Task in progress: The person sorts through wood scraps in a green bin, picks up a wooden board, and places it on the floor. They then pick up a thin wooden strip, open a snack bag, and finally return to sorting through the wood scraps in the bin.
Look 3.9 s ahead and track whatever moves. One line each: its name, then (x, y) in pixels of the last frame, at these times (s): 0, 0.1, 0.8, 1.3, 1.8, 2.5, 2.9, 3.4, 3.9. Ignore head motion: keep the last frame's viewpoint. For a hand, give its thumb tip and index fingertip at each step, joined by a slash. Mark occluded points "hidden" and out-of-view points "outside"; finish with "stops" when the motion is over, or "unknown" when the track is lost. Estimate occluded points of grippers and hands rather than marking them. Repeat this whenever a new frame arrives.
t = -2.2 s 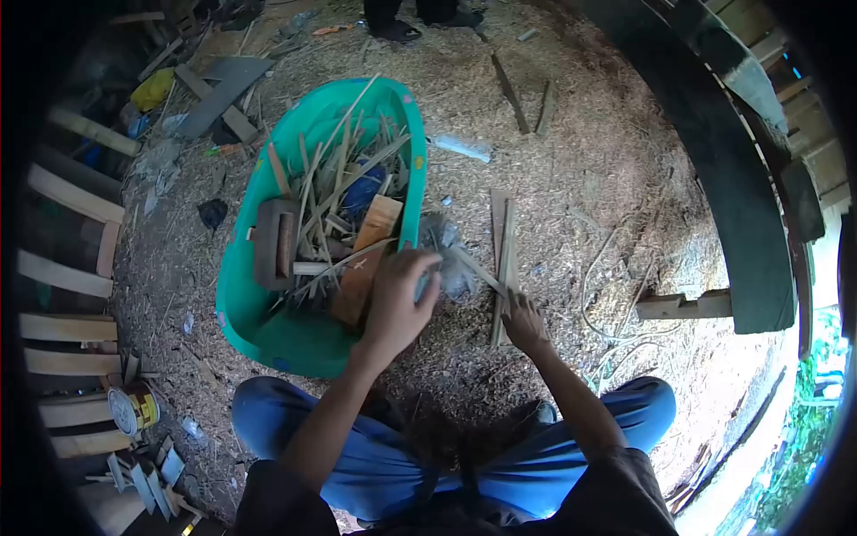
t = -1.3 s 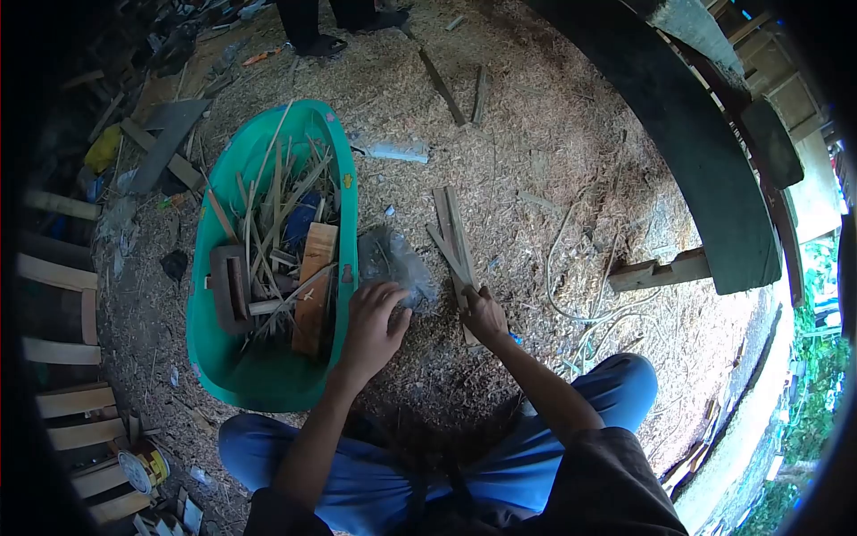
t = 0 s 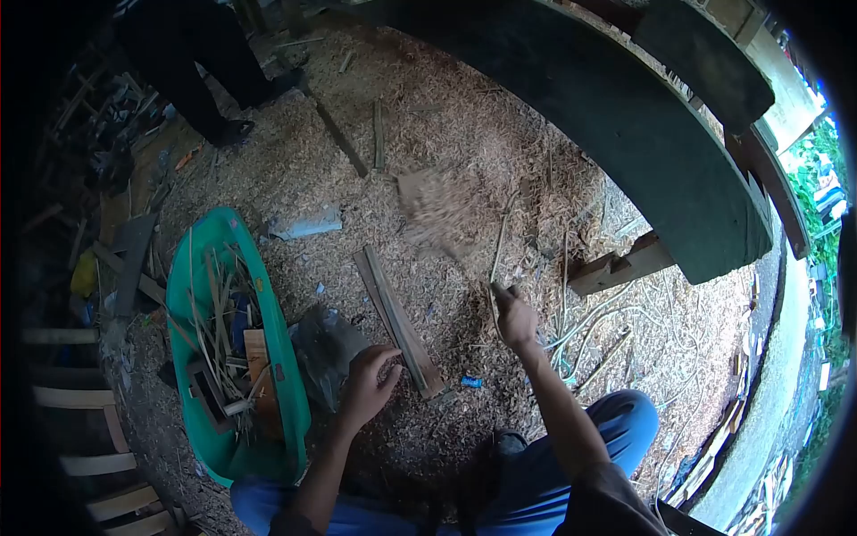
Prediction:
short thin wooden strip: (473, 265) (462, 262) (482, 273) (482, 273) (482, 273) (467, 274) (463, 291) (344, 310) (286, 380)
left hand: (400, 366)/(398, 353) (399, 363)/(397, 349) (389, 357)/(387, 343) (366, 359)/(362, 341) (201, 398)/(195, 385) (367, 385)/(365, 372) (381, 383)/(381, 371) (289, 397)/(282, 383) (304, 405)/(295, 389)
right hand: (505, 296)/(498, 281) (492, 308)/(486, 294) (432, 278)/(432, 256) (407, 331)/(408, 322) (253, 421)/(244, 396) (461, 320)/(473, 295) (483, 327)/(489, 317) (334, 383)/(327, 357) (402, 360)/(406, 335)

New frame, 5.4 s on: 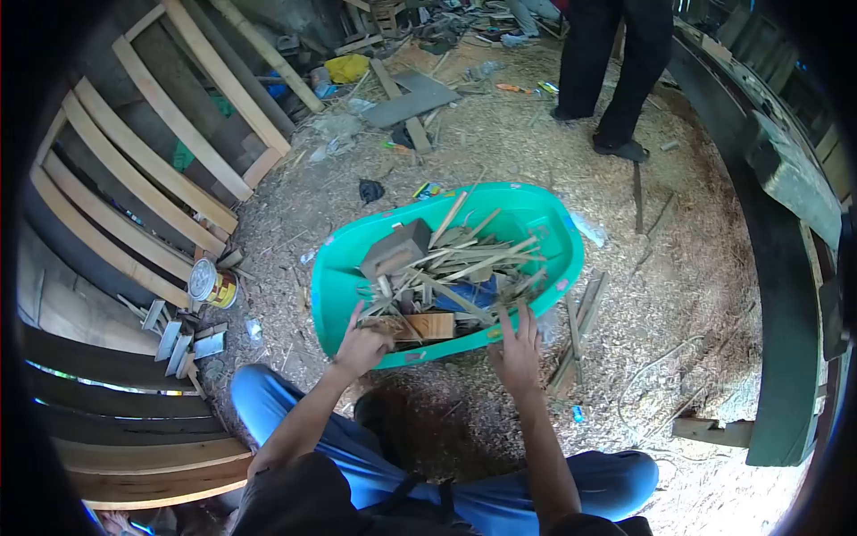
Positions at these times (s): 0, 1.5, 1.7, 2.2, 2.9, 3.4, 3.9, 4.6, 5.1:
green plastic bin of wood scraps: (445, 275) (435, 250) (431, 239) (443, 230) stops
left hand: (387, 357)/(399, 335) (415, 320)/(415, 293) (408, 308)/(405, 286) (114, 201)/(135, 189) (110, 150)/(118, 149) (171, 67)/(178, 70) (225, 31)/(234, 34) (265, 31)/(274, 32) (322, 78)/(329, 78)
right hand: (494, 348)/(502, 305) (453, 321)/(446, 291) (465, 314)/(460, 282) (158, 209)/(179, 177) (163, 90)/(178, 80) (217, 36)/(229, 33) (234, 17)/(248, 12) (285, 33)/(299, 31) (334, 100)/(344, 95)

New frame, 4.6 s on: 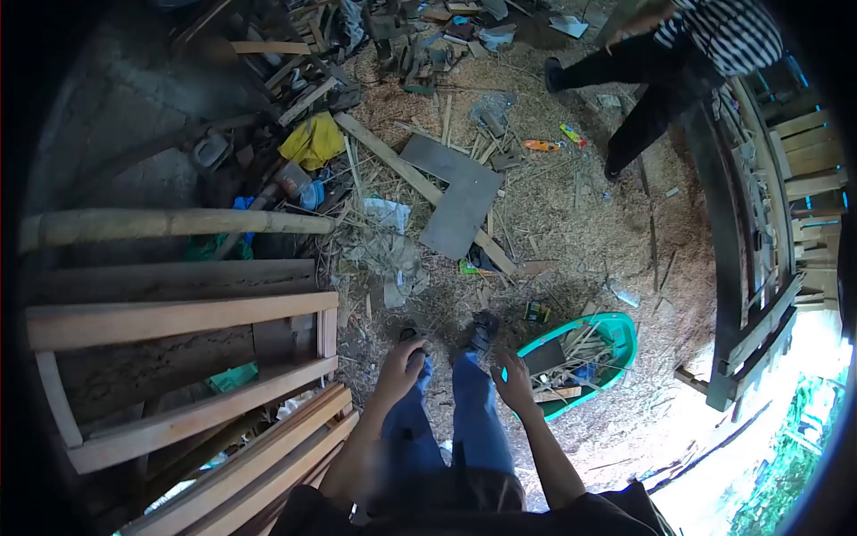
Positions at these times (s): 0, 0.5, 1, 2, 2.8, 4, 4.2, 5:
grey L-shaped wooden board: (463, 198) (463, 198) (463, 198) (471, 215) (480, 232) (442, 223) (441, 227) (433, 225)
left hand: (422, 358)/(420, 341) (438, 294)/(438, 284) (437, 256)/(434, 237) (451, 253)/(453, 249) (462, 269)/(466, 265) (452, 253)/(450, 237) (454, 253)/(455, 238) (463, 249)/(464, 231)
right hand: (493, 369)/(497, 351) (468, 312)/(467, 297) (453, 259)/(453, 241) (480, 264)/(479, 253) (471, 268)/(469, 257) (480, 263)/(485, 257) (480, 263)/(485, 257) (490, 254)/(492, 249)

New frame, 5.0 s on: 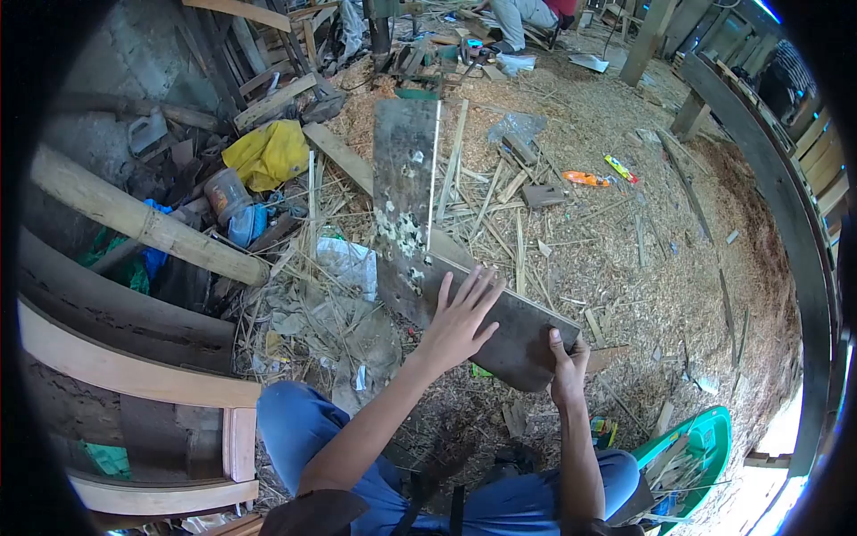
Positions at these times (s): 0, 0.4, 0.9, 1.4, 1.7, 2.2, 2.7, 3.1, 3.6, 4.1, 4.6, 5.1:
grey L-shaped wooden board: (428, 279) (432, 283) (378, 256) (348, 257) (352, 255) (329, 254) (333, 260) stops
long wooden plank: (445, 245) (445, 245) (445, 245) (445, 245) (445, 245) (445, 245) (445, 245) (435, 241) (421, 261) (419, 255) (417, 253) (410, 242)
left hand: (495, 322)/(499, 278) (498, 325)/(509, 290) (420, 310)/(431, 296) (312, 294)/(311, 273) (339, 306)/(337, 286) (332, 314)/(328, 291) (425, 335)/(428, 314) (494, 360)/(499, 341) (469, 371)/(474, 347) (453, 368)/(454, 344) (446, 364)/(445, 339) (431, 364)/(432, 335)
right hand: (552, 332)/(553, 323) (555, 334)/(571, 323) (476, 351)/(484, 338) (357, 370)/(338, 337) (361, 375)/(347, 344) (309, 350)/(299, 334) (489, 347)/(501, 326) (525, 372)/(551, 343) (502, 393)/(520, 365) (500, 390)/(503, 375) (498, 383)/(512, 350) (485, 372)/(499, 342)

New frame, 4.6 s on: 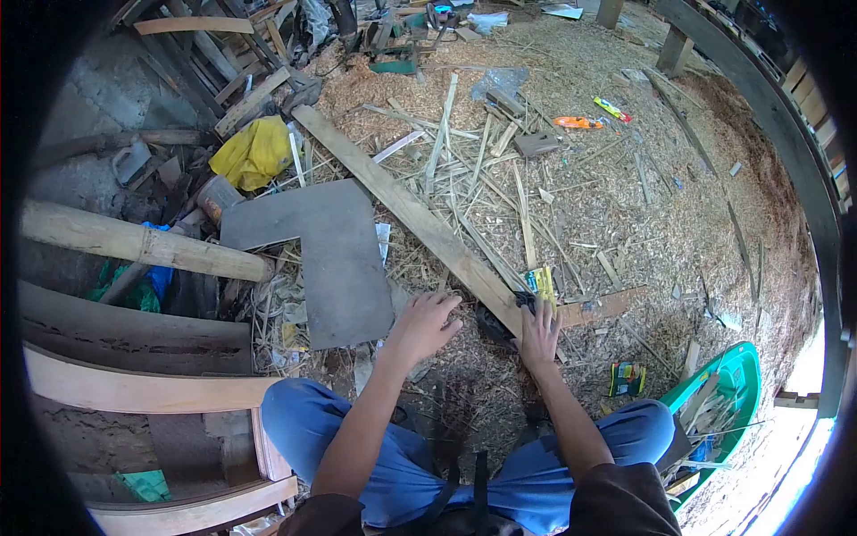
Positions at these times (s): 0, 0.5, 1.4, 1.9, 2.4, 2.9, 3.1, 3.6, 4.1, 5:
long wooden plank: (418, 218) (409, 210) (378, 233) (406, 209) (405, 207) (397, 211) (395, 232) (403, 229) (417, 229) (430, 263)
right hand: (519, 338)/(528, 302) (504, 329)/(514, 296) (466, 354)/(451, 330) (487, 336)/(494, 307) (485, 322)/(500, 290) (479, 335)/(492, 296) (457, 350)/(472, 316) (481, 350)/(483, 317) (492, 325)/(504, 303) (502, 366)/(509, 333)

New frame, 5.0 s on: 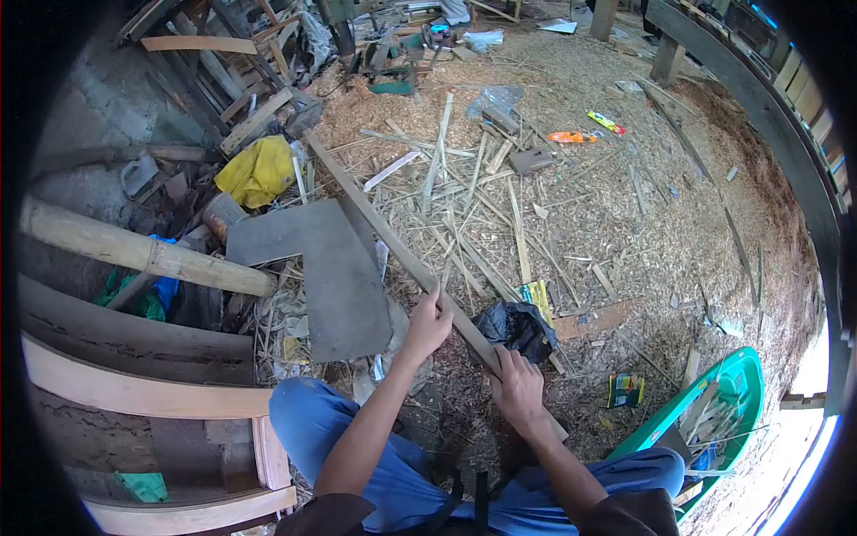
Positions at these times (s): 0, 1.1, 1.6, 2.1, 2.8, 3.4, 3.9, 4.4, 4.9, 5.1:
long wooden plank: (426, 279) (410, 271) (406, 270) (408, 268) (399, 260) (394, 264) (407, 265) (416, 265) (456, 251) (467, 262)
left hand: (453, 316)/(431, 278) (444, 313)/(408, 275) (441, 317)/(400, 284) (446, 315)/(408, 280) (440, 319)/(430, 295) (413, 304)/(388, 286) (433, 311)/(401, 287) (443, 313)/(422, 298) (460, 324)/(489, 276) (478, 310)/(503, 270)
right hand: (494, 377)/(499, 345) (457, 389)/(463, 367) (449, 386)/(457, 368) (451, 385)/(461, 365) (439, 359)/(446, 327) (417, 362)/(429, 321) (445, 358)/(451, 323) (445, 374)/(463, 324) (516, 365)/(517, 325) (539, 380)/(539, 346)

